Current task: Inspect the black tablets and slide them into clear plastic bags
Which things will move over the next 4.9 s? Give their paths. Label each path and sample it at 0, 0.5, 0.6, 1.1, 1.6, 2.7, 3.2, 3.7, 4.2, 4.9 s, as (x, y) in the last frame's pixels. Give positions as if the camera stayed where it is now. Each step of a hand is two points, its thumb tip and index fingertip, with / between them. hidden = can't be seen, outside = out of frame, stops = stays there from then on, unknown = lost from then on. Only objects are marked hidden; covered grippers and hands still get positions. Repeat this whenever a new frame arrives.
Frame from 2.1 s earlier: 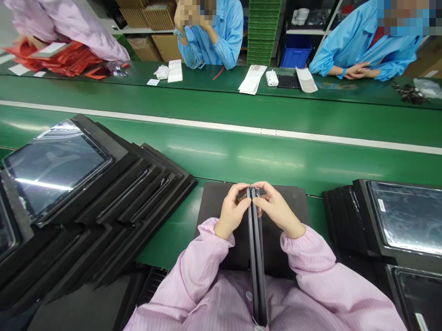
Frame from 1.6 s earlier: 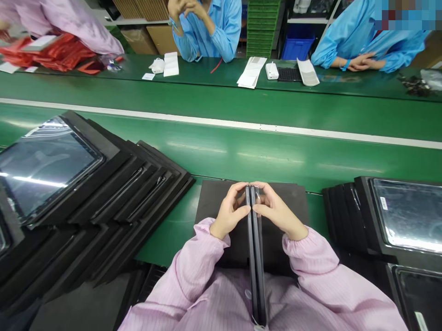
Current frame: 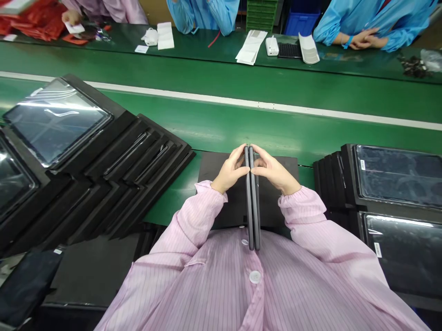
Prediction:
black tablet in clear plastic wrap: (249, 198) (244, 202) (246, 197) (253, 191) (257, 188) (263, 172) (280, 221) (283, 309) (266, 271) (273, 309)
black tablet in clear plastic wrap: (255, 198) (250, 202) (251, 197) (259, 191) (264, 188) (275, 171) (291, 224) (300, 315) (277, 272) (286, 314)
left hand: (252, 169)/(249, 146) (242, 191)/(246, 177) (242, 194)/(243, 176) (239, 139)/(255, 137) (241, 139)/(249, 135) (250, 149)/(252, 144) (276, 162)/(278, 120) (271, 263)/(274, 172) (254, 185)/(261, 151) (257, 247)/(260, 179)
right hand: (250, 171)/(246, 146) (250, 199)/(247, 179) (257, 198)/(251, 180) (250, 138)/(246, 141) (250, 139)/(246, 137) unknown

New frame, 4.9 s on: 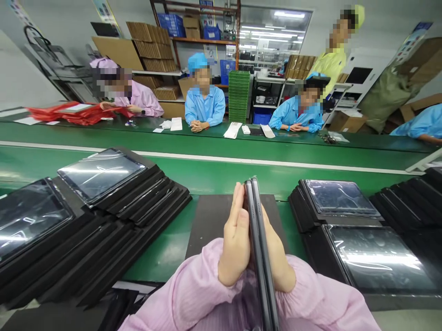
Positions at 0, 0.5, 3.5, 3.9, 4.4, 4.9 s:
black tablet in clear plastic wrap: (257, 256) (258, 247) (253, 244) (244, 229) (224, 248) (214, 230)
black tablet in clear plastic wrap: (264, 256) (266, 245) (275, 250) hidden hidden hidden
right hand: (260, 213)/(250, 193) (261, 216)/(250, 193) (265, 225)/(253, 233) (265, 201)/(264, 201) (248, 210)/(257, 220) unknown

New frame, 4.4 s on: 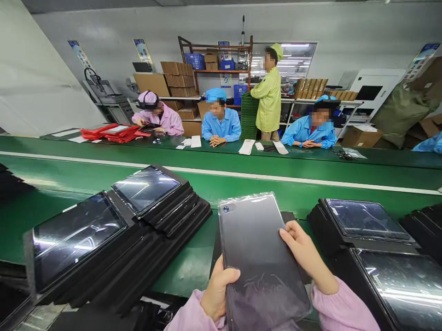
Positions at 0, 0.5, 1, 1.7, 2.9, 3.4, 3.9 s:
black tablet in clear plastic wrap: (261, 262) (249, 244) (227, 246) (286, 229) (282, 235) stops
black tablet in clear plastic wrap: hidden hidden hidden (205, 246) (249, 224) (245, 217) (241, 211)
left hand: (240, 271)/(239, 251) (231, 274)/(233, 251) (216, 273)/(221, 251) (196, 250)/(195, 246) (222, 252)/(224, 234) unknown

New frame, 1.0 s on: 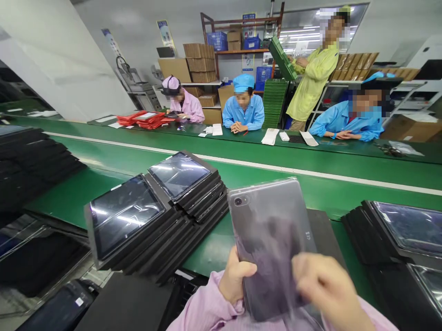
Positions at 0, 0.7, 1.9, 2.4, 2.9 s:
black tablet in clear plastic wrap: (273, 246) (328, 232) (323, 238) stops
black tablet in clear plastic wrap: hidden (236, 237) (287, 222) (282, 214) (277, 207)
left hand: (255, 270)/(258, 247) (228, 240)/(227, 235) (258, 247)/(259, 229) unknown
right hand: (302, 272)/(304, 286) (324, 227)/(320, 212) unknown

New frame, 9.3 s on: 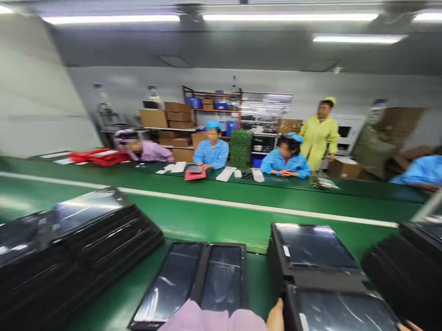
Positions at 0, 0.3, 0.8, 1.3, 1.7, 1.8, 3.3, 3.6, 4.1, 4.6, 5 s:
black tablet in clear plastic wrap: (169, 283) (169, 283) (169, 283) (169, 283) (173, 281) (174, 283) (173, 278) (169, 275) (169, 276) (178, 269) (173, 273)

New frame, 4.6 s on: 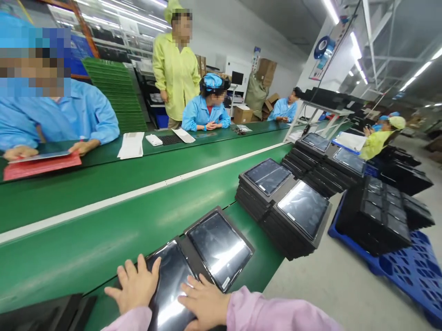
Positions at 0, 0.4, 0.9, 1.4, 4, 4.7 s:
black tablet in clear plastic wrap: (219, 248) (220, 248) (221, 255) (220, 254) (178, 302) (158, 330)
black tablet in clear plastic wrap: (169, 290) (168, 300) (168, 300) (168, 300) (129, 328) (136, 325)
left hand: (152, 260)/(141, 259) (216, 287)/(212, 269) (225, 311)/(220, 293) (232, 297)/(230, 298) unknown
right hand: outside/(173, 300) (239, 239)/(240, 232) (241, 248)/(241, 245) (239, 250)/(240, 246) (191, 283)/(196, 271) (169, 309)/(170, 299)

